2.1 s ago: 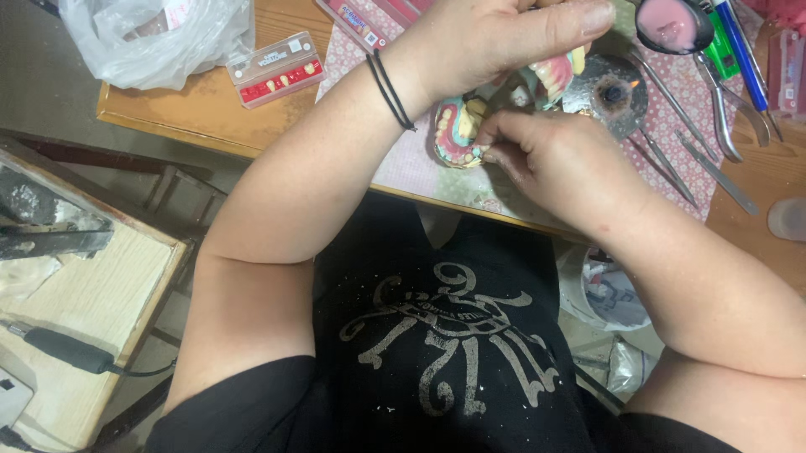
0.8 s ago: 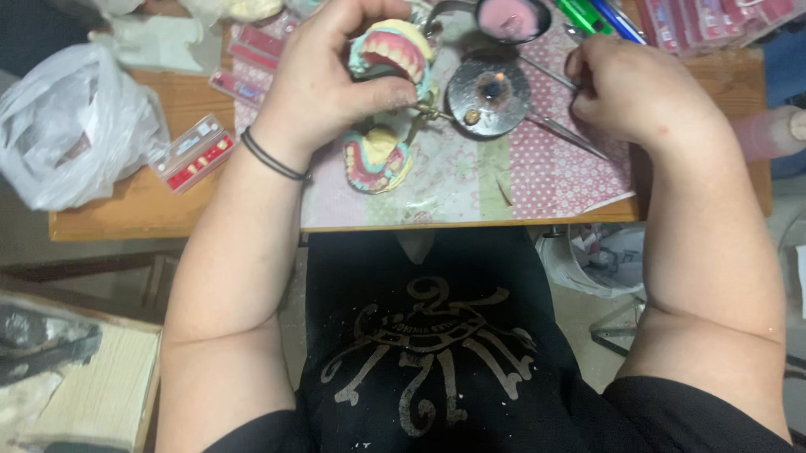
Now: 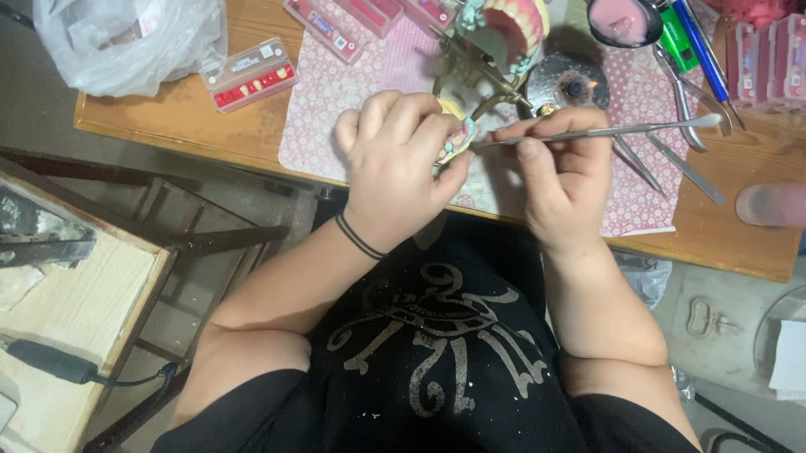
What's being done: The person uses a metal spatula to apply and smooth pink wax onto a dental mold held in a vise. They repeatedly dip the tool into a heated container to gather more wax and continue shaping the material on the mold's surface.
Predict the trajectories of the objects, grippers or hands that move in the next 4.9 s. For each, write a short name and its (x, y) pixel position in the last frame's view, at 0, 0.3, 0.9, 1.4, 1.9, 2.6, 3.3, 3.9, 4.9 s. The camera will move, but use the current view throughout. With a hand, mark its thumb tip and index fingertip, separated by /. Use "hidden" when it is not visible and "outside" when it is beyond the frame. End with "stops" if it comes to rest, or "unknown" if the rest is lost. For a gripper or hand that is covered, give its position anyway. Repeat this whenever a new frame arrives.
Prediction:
flat metal wax spatula: (598, 132) (588, 126) (535, 110) (494, 98) (499, 105) (510, 116) (513, 118) (530, 117) (509, 196)
left hand: (467, 144)/(451, 133) (454, 145)/(443, 137) (441, 140)/(427, 136) (431, 147)/(420, 140) (433, 148)/(424, 135) (435, 151)/(425, 134) (439, 150)/(425, 135) (436, 149)/(422, 139) (447, 152)/(427, 132)
right hand: (527, 139)/(544, 133) (518, 129)/(538, 125) (473, 121)/(486, 115) (448, 119)/(459, 113) (450, 119)/(460, 117) (454, 125)/(458, 125) (454, 128)/(461, 125) (467, 124)/(479, 122) (461, 172)/(474, 177)

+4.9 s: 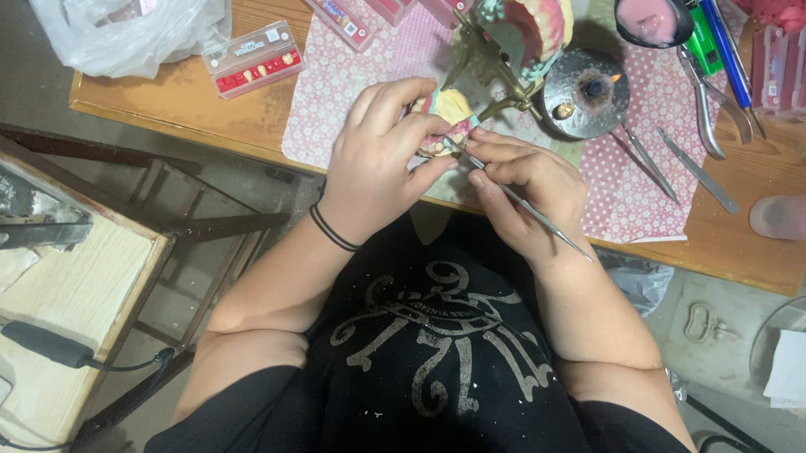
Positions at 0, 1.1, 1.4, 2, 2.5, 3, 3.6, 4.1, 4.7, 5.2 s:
flat metal wax spatula: (523, 201) (544, 196) (545, 188) (528, 195) (532, 198) (778, 149) outside outside outside (675, 109)
left hand: (460, 152)/(439, 130) (458, 157)/(442, 129) (456, 155)/(441, 130) (455, 153)/(429, 135) (454, 154)/(431, 136) (456, 164)/(438, 137) (456, 166)/(441, 106) stops
right hand: (473, 174)/(487, 180) (495, 167)/(517, 172) (501, 161)/(525, 166) (480, 169)/(501, 174) (488, 163)/(507, 172) (725, 90)/(761, 103) outside/(722, 13) outside/(745, 26) outside (696, 120)/(708, 113)

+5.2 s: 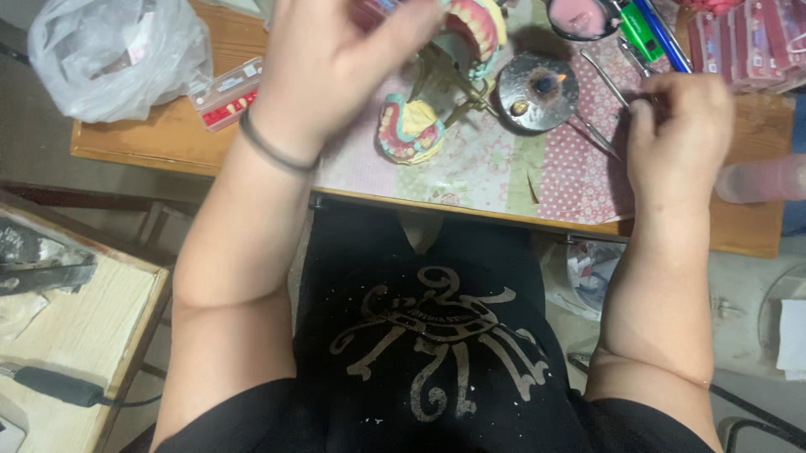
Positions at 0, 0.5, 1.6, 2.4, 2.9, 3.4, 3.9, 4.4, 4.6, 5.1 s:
dental mold on brass articulator: (439, 84) (437, 86) (427, 130) (430, 135) (425, 127) (424, 129) (420, 127) (420, 126) (423, 124) (427, 124)
right hand: (640, 101)/(649, 94) (449, 164)/(466, 130) (424, 184)/(451, 140) (443, 186)/(451, 139) (442, 189)/(468, 131) (442, 189)/(457, 136) (439, 188)/(454, 135) (437, 184)/(455, 133) (434, 189)/(467, 125) (419, 198)/(457, 120)

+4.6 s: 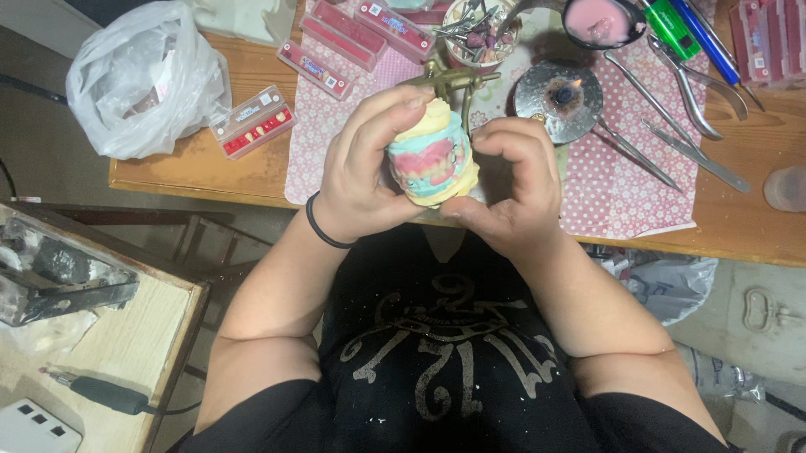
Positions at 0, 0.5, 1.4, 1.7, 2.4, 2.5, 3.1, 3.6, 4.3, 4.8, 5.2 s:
dental mold on brass articulator: (432, 146) (436, 146) (455, 140) (457, 143) (437, 145) (432, 145) (424, 143) (423, 145) (424, 145) stops
left hand: (454, 189)/(417, 107) (455, 186)/(411, 120) (456, 173)/(421, 130) (450, 167)/(418, 136) (457, 192)/(424, 94) (458, 200)/(420, 91) (453, 179)/(418, 93) (451, 173)/(421, 96) (464, 193)/(419, 102) (459, 186)/(420, 102) (462, 198)/(425, 108)
right hand: (446, 213)/(479, 144) (431, 221)/(469, 138) (430, 204)/(481, 174) (432, 206)/(482, 174) (434, 219)/(476, 141) (444, 214)/(467, 138) (446, 200)/(463, 138) (449, 198)/(462, 149) (445, 204)/(468, 133) (450, 200)/(465, 135) (446, 202)/(471, 150)

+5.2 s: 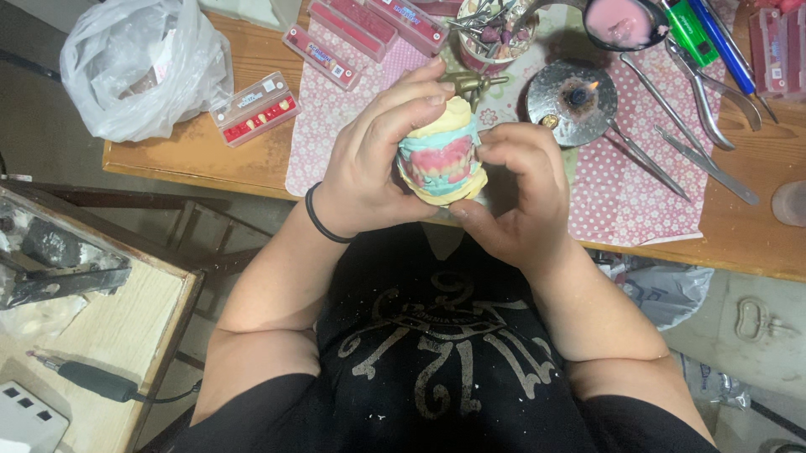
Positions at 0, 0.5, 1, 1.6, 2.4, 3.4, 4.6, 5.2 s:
dental mold on brass articulator: (442, 146) (442, 148) (447, 146) (465, 147) (438, 151) (344, 68) (485, 91) (483, 103)
slim metal wax spoon tool: (651, 162) (651, 162) (651, 162) (651, 162) (651, 162) (651, 162) (696, 130) (667, 123)
left hand: (473, 201)/(441, 106) (468, 202)/(438, 115) (458, 208)/(432, 106) (460, 197)/(451, 104) (456, 194)/(433, 99) (398, 131)/(284, 27) (516, 167)/(452, 63) (507, 164)/(460, 86)
right hand: (456, 205)/(484, 152) (452, 205)/(482, 145) (452, 215)/(480, 140) (452, 213)/(498, 145) (458, 194)/(469, 145) (500, 169)/(505, 168) (669, 113)/(656, 97) (690, 113)/(654, 108)

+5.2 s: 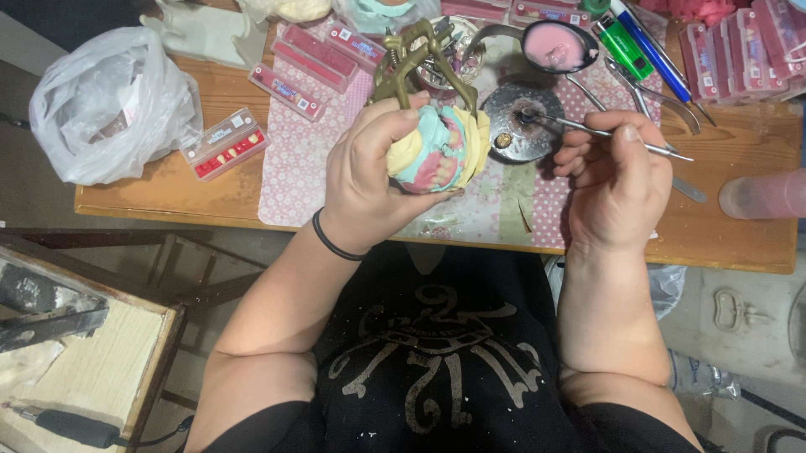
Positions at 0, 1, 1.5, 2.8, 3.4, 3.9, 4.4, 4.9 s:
dental mold on brass articulator: (435, 130) (440, 130) (438, 129) (442, 134) (444, 144) stops
slim metal wax spoon tool: (607, 136) (647, 89) (637, 91) (604, 117) (585, 142) (569, 152) (566, 151) (571, 164)
left hand: (465, 183)/(410, 117) (467, 191)/(415, 113) (470, 192)/(417, 111) (468, 201)/(416, 117) (470, 216)/(422, 124) stops
right hand: (625, 127)/(595, 123) (667, 87)/(648, 79) (651, 87)/(633, 77) (646, 109)/(611, 111) (633, 130)/(593, 134) (591, 146)/(568, 144) (594, 143)/(567, 143) (579, 158)/(556, 152)

